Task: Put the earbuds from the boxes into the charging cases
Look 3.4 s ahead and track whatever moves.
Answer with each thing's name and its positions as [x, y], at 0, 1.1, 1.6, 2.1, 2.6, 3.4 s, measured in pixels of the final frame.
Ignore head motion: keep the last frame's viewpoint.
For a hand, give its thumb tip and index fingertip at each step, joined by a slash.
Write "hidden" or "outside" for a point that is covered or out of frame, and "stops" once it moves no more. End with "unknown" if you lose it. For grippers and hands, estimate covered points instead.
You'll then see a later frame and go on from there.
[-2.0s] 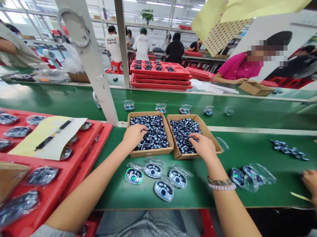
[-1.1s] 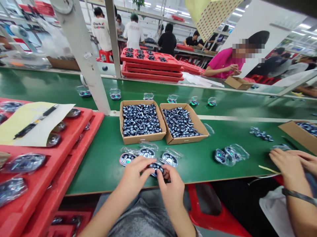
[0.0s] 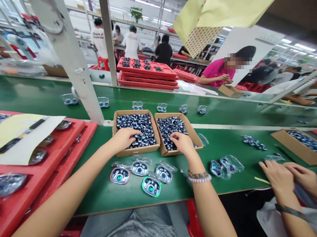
left hand: [135, 137]/[141, 133] [160, 157]/[158, 158] [161, 157]/[167, 154] [165, 160]/[165, 160] [152, 136]/[155, 135] [146, 133]/[146, 132]
right hand: [172, 138]/[170, 138] [180, 182]/[176, 180] [167, 175]/[169, 174] [167, 175]/[164, 171] [182, 147]/[179, 142] [169, 132]/[171, 131]

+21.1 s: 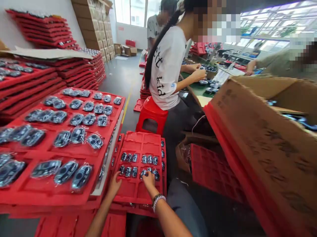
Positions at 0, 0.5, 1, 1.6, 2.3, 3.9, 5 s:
bunch of wrapped charging cases: [139, 173] [141, 172] [140, 170] [141, 182] hidden hidden hidden
left hand: [124, 174]/[124, 171] [143, 172]/[136, 167] [144, 169]/[140, 167] [143, 181]/[140, 180] unknown
right hand: [145, 173]/[146, 172] [148, 171]/[154, 167] [147, 165]/[146, 167] [146, 173]/[144, 175] unknown

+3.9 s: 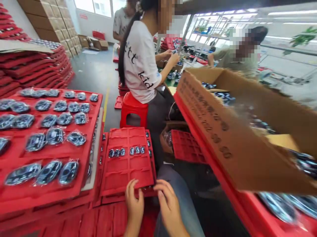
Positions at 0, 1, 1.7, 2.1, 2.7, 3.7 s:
bunch of wrapped charging cases: [127, 151] [131, 151] [136, 152] [137, 153] [137, 156] hidden
left hand: [140, 190]/[140, 182] [133, 150]/[126, 147] [141, 153]/[135, 147] [141, 157]/[138, 149] [146, 162]/[140, 152] unknown
right hand: [159, 193]/[153, 192] [138, 148]/[139, 148] [138, 148]/[137, 149] [140, 151]/[139, 151] [141, 154]/[142, 151] unknown

